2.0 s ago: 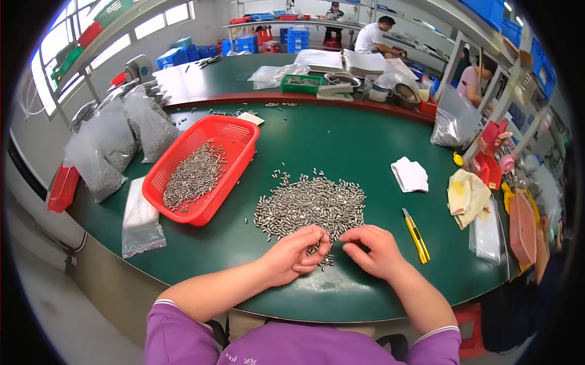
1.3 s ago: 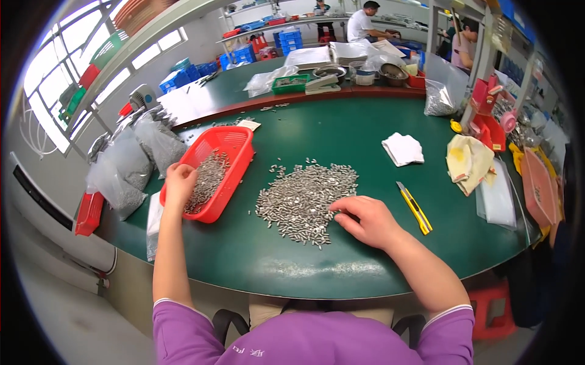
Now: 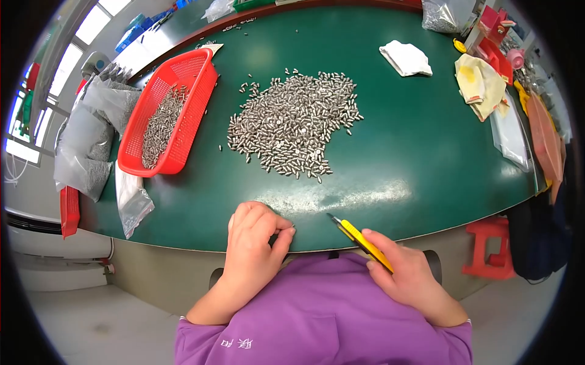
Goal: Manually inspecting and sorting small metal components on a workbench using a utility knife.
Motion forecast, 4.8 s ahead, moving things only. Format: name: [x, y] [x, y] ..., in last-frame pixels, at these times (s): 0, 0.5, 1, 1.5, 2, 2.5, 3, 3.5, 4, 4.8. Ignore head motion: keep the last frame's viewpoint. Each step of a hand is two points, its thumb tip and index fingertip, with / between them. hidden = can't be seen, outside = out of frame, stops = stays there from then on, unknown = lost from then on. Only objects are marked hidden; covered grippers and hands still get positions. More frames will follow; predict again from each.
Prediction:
yellow utility knife: [364, 243] [329, 246] [329, 247] [327, 246] [329, 248] [328, 248] [327, 248] [449, 166] [448, 165] [435, 136]
small metal pin: [293, 226] [296, 230] [298, 233] [297, 232] [297, 233] [298, 233] [297, 232] hidden hidden [262, 142]
left hand: [288, 230]/[284, 229] [290, 236]/[287, 235] [291, 240]/[288, 236] [290, 239]/[290, 235] [291, 239]/[290, 233] [291, 241]/[291, 235] [291, 240]/[291, 234] [278, 248]/[279, 241] [311, 254]/[312, 248] [255, 142]/[254, 142]
right hand: [371, 265]/[369, 232] [353, 273]/[334, 249] [359, 272]/[337, 250] [357, 276]/[334, 251] [356, 275]/[334, 251] [357, 276]/[334, 253] [357, 276]/[334, 249] [440, 193]/[448, 166] [443, 187]/[451, 161] [433, 160]/[431, 139]

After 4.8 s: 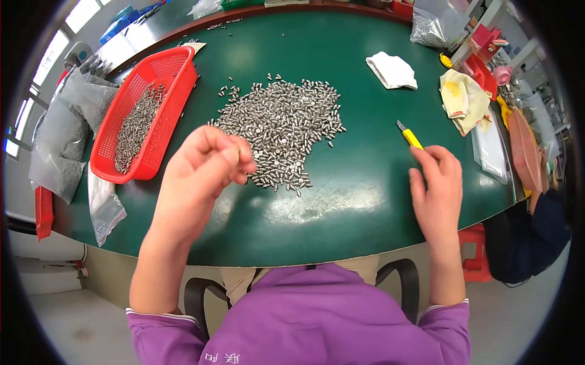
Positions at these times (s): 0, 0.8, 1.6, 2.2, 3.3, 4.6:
small metal pin: [239, 153] [251, 129] [261, 136] [272, 155] hidden hidden
left hand: [233, 153]/[231, 152] [245, 127]/[255, 122] [254, 134]/[258, 129] [267, 154]/[277, 146] [275, 167]/[288, 165] [285, 172]/[302, 175]
right hand: [413, 172]/[412, 152] [389, 178]/[375, 163] [493, 220]/[504, 210] [355, 126]/[349, 117] [333, 161]/[332, 154] [333, 164]/[331, 158]

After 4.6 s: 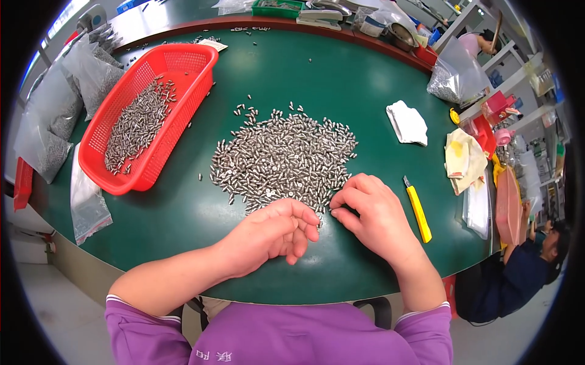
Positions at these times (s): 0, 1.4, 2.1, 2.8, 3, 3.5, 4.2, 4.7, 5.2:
left hand: [299, 218]/[314, 222] [305, 220]/[315, 228] [300, 219]/[316, 221] [311, 227]/[314, 227] [304, 220]/[315, 227] [298, 215]/[315, 220] [312, 227]/[317, 230] [302, 224]/[318, 224] [308, 225]/[314, 225]
right hand: [340, 212]/[341, 206] [340, 198]/[338, 189] [337, 208]/[340, 200] [327, 217]/[323, 200] [346, 193]/[344, 180] [337, 205]/[338, 197] [325, 216]/[319, 207] [335, 208]/[335, 201] [323, 227]/[327, 221]

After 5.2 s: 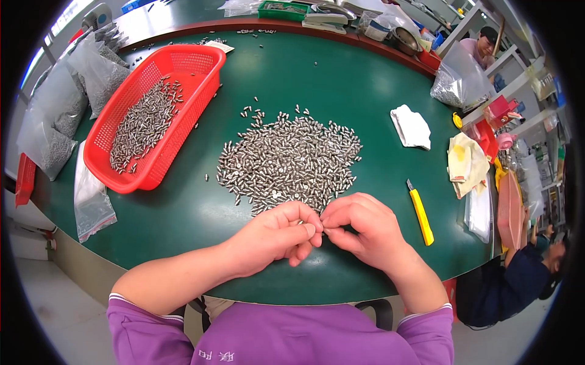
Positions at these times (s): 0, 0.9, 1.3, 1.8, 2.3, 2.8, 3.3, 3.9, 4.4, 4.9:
yellow utility knife: [420, 213] [420, 213] [420, 213] [420, 213] [420, 213] [417, 218] [413, 223] [352, 298] [342, 296] [342, 295]
left hand: [313, 227]/[319, 227] [316, 230]/[322, 229] [315, 228]/[320, 226] [312, 225]/[319, 223] [132, 90]/[142, 83] [165, 153]/[163, 151] [305, 279]/[310, 275] [306, 275]/[314, 271] [307, 274]/[312, 275] [308, 277]/[313, 278]
right hand: [327, 229]/[332, 222] [344, 200]/[341, 187] [334, 222]/[330, 214] [328, 229]/[323, 220] [332, 193]/[333, 183] [405, 210]/[413, 190] [410, 237]/[417, 224] [347, 315]/[356, 285] [341, 316]/[347, 288] [343, 317]/[345, 289]

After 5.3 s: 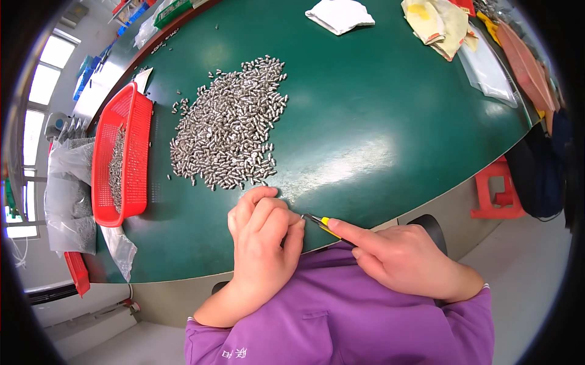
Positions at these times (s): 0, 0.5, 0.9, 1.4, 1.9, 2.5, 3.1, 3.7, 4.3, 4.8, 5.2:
yellow utility knife: [335, 230] [348, 222] [421, 111] stops
small metal pin: [303, 216] [300, 212] [255, 217] [238, 234] [225, 226] hidden hidden hidden hidden hidden hidden
small metal pin: hidden hidden hidden hidden hidden hidden hidden [296, 107] [249, 145] [258, 150] hidden
left hand: [293, 224]/[294, 223] [291, 217]/[290, 215] [255, 220]/[245, 219] [235, 236]/[230, 233] [223, 229]/[211, 225] [248, 180]/[237, 151] [243, 157]/[225, 118] [243, 164]/[255, 150] [233, 153]/[244, 144] [240, 157]/[251, 158] [255, 156]/[267, 156]
right hand: [364, 253]/[335, 225] [360, 246]/[349, 206] [424, 143]/[418, 115] [324, 234]/[309, 216] [473, 166]/[482, 165] [471, 136]/[478, 121] [295, 89]/[291, 81] [306, 108]/[303, 99] [260, 143]/[244, 134] [269, 150]/[246, 129] [268, 152]/[241, 140]

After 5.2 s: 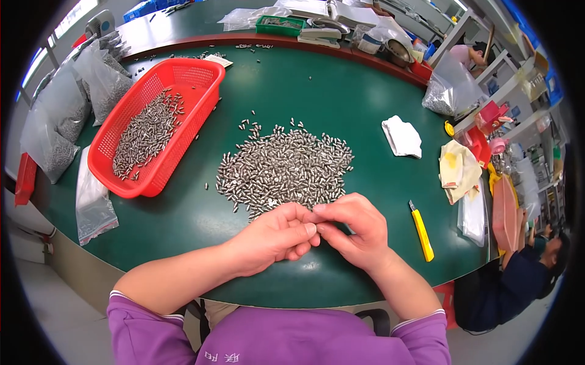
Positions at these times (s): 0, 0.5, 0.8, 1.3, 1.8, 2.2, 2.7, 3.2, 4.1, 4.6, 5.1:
yellow utility knife: [421, 232] [421, 232] [421, 232] [421, 232] [421, 232] [421, 232] [420, 232] [419, 233] [351, 294] [341, 298] [340, 298]
left hand: [313, 221]/[315, 224] [306, 221]/[318, 226] [307, 221]/[317, 224] [306, 220]/[316, 224] [294, 201]/[302, 202] [145, 110]/[146, 107] [268, 260]/[272, 257] [306, 277]/[310, 271] [305, 279]/[309, 277] [308, 278]/[312, 276] [311, 281]/[315, 279]
right hand: [322, 222]/[319, 208] [348, 192]/[347, 174] [332, 216]/[328, 208] [332, 219]/[326, 210] [340, 194]/[336, 186] [327, 195]/[325, 186] [412, 217]/[421, 200] [416, 249]/[424, 240] [351, 312]/[359, 286] [346, 317]/[348, 291] [346, 318]/[344, 292]

